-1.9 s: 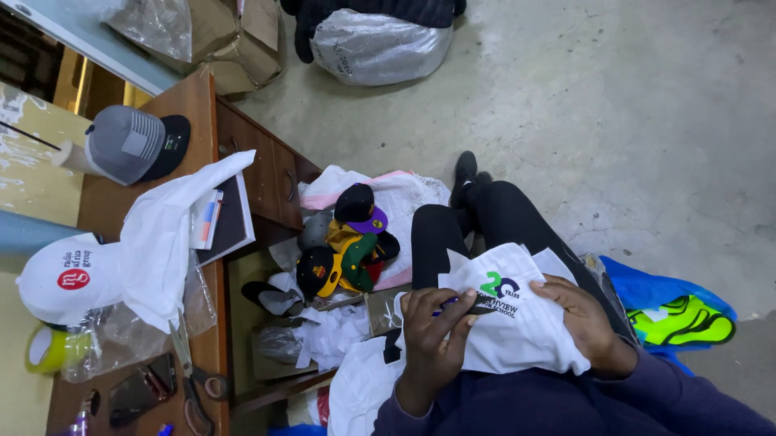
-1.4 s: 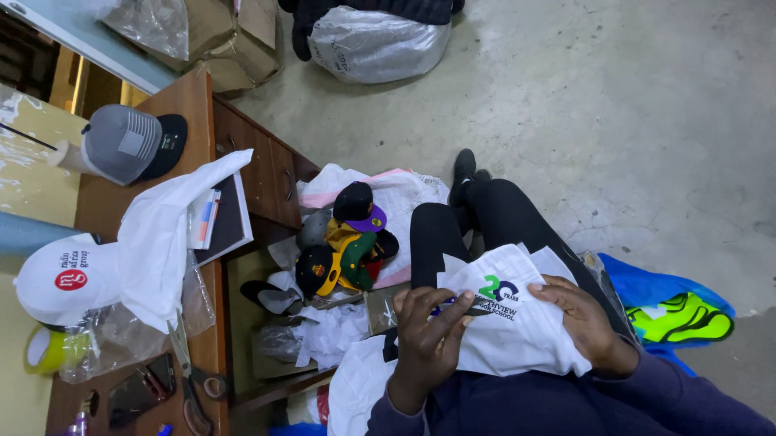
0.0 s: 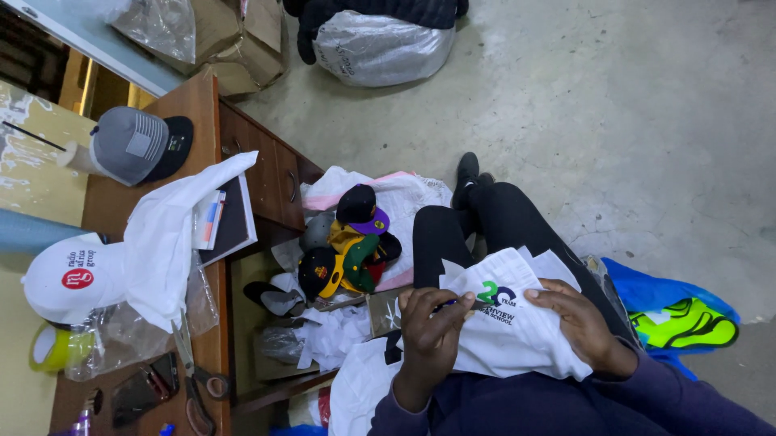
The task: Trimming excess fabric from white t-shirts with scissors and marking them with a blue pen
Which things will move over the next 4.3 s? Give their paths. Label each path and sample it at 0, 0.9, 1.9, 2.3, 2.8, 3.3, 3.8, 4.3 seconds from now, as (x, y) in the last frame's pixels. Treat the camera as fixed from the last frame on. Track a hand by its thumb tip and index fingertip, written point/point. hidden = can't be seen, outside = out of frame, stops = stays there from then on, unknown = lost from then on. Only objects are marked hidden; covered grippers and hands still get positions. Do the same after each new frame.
white t-shirt with green and navy logo: (509, 320) (510, 322) (510, 321) (509, 322) (508, 308) (496, 300) stops
small blue-handled thread snips: (461, 304) (462, 308) (461, 307) (461, 306) (447, 299) (479, 331) (484, 329) (485, 327)
left hand: (471, 312)/(474, 294) (467, 318)/(474, 297) (468, 317)/(471, 298) (471, 312)/(477, 303) (460, 305)/(454, 282) (488, 336)/(479, 299) (494, 333)/(484, 298) (496, 333)/(487, 301)
right hand: (544, 315)/(526, 298) (552, 317)/(527, 301) (543, 315)/(525, 301) (542, 312)/(521, 300) (534, 314)/(520, 300) (545, 331)/(526, 307) (541, 322)/(531, 297) (535, 319)/(518, 303)

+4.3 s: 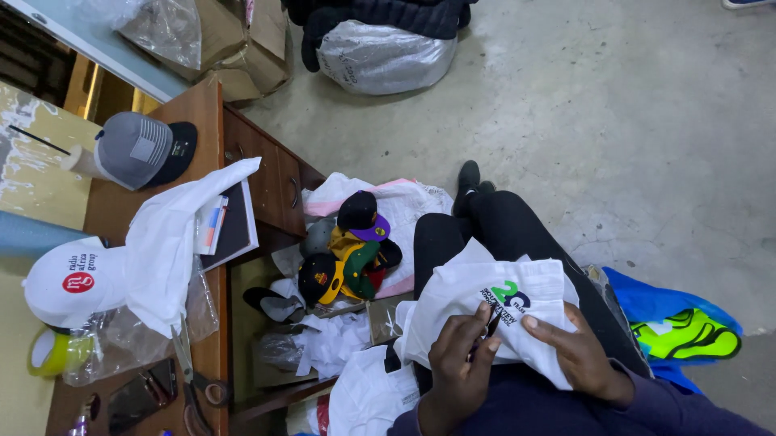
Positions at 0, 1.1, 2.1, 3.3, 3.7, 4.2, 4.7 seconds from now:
small blue-handled thread snips: (486, 333) (486, 321) (480, 326) (467, 325) (431, 317) (474, 323) (479, 317)
left hand: (497, 339)/(488, 307) (493, 329)/(485, 304) (488, 332)/(486, 301) (472, 308)/(471, 302) (455, 309)/(454, 316) (490, 324)/(474, 288) (491, 321)/(477, 297)
right hand: (535, 327)/(518, 310) (534, 340)/(525, 314) (532, 340)/(525, 314) (520, 333)/(506, 316) (526, 325)/(518, 303) (542, 329)/(531, 305) (532, 332)/(525, 310)

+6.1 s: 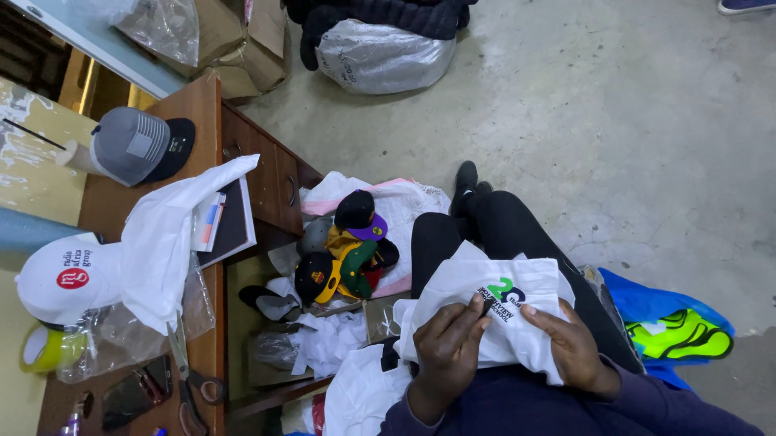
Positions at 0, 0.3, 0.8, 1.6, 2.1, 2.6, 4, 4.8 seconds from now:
small blue-handled thread snips: (481, 312) (479, 315) (481, 314) (482, 320) (480, 322) (482, 318) (472, 327) (477, 313)
right hand: (529, 338)/(523, 312) (533, 333)/(522, 311) (533, 330)/(522, 314) (529, 338)/(522, 313) (528, 341)/(519, 316) (527, 333)/(522, 310) (539, 318)/(523, 301) (536, 319)/(519, 301)

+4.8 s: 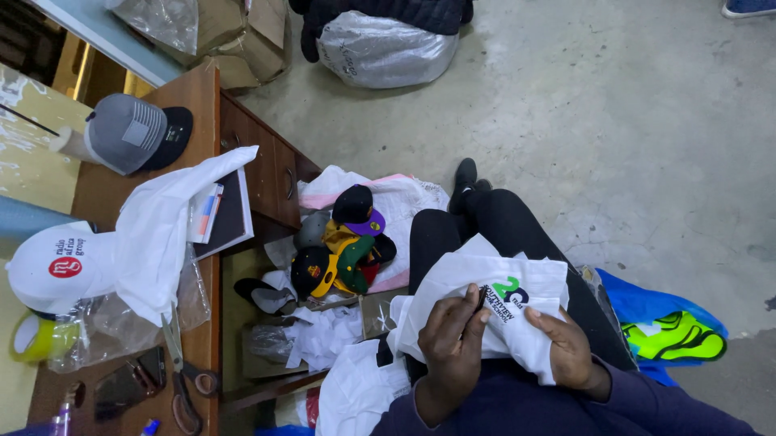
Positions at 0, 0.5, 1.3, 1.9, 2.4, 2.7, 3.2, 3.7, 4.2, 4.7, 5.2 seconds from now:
small blue-handled thread snips: (475, 309) (470, 312) (458, 315) (451, 318) (445, 321) (441, 323) (453, 307) (488, 337) (419, 324) (273, 346) (166, 387)
left hand: (488, 310)/(476, 286) (485, 310)/(470, 286) (476, 318)/(467, 288) (459, 326)/(454, 303) (490, 329)/(493, 301) (444, 309)/(421, 282) (478, 297)/(477, 297) (478, 338)/(493, 331) (435, 314)/(443, 311) (293, 335)/(273, 328) (213, 357)/(197, 355)
right hand: (534, 315)/(517, 296) (533, 310)/(514, 293) (539, 296)/(516, 290) (537, 322)/(513, 293) (546, 322)/(522, 288) (535, 312)/(521, 286) (532, 321)/(514, 298) (538, 307)/(526, 280) (543, 311)/(521, 284) (556, 315)/(520, 284) unknown

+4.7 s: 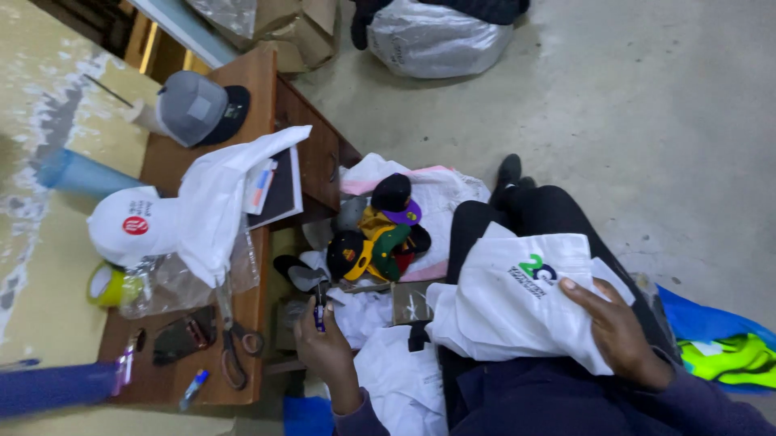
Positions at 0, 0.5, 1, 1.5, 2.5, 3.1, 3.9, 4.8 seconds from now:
small blue-handled thread snips: (319, 310) (218, 336) (210, 352) stops
blue lighter: (194, 388) (194, 388) (194, 375) (203, 388) (503, 299) (498, 296) (499, 295) (512, 304)
left hand: (330, 307)/(313, 298) (255, 318)/(241, 314) (227, 339)/(216, 332) (215, 360)/(220, 351) (495, 276)/(503, 308) (488, 273)/(504, 298) (491, 275)/(502, 305) (507, 282)/(510, 318)

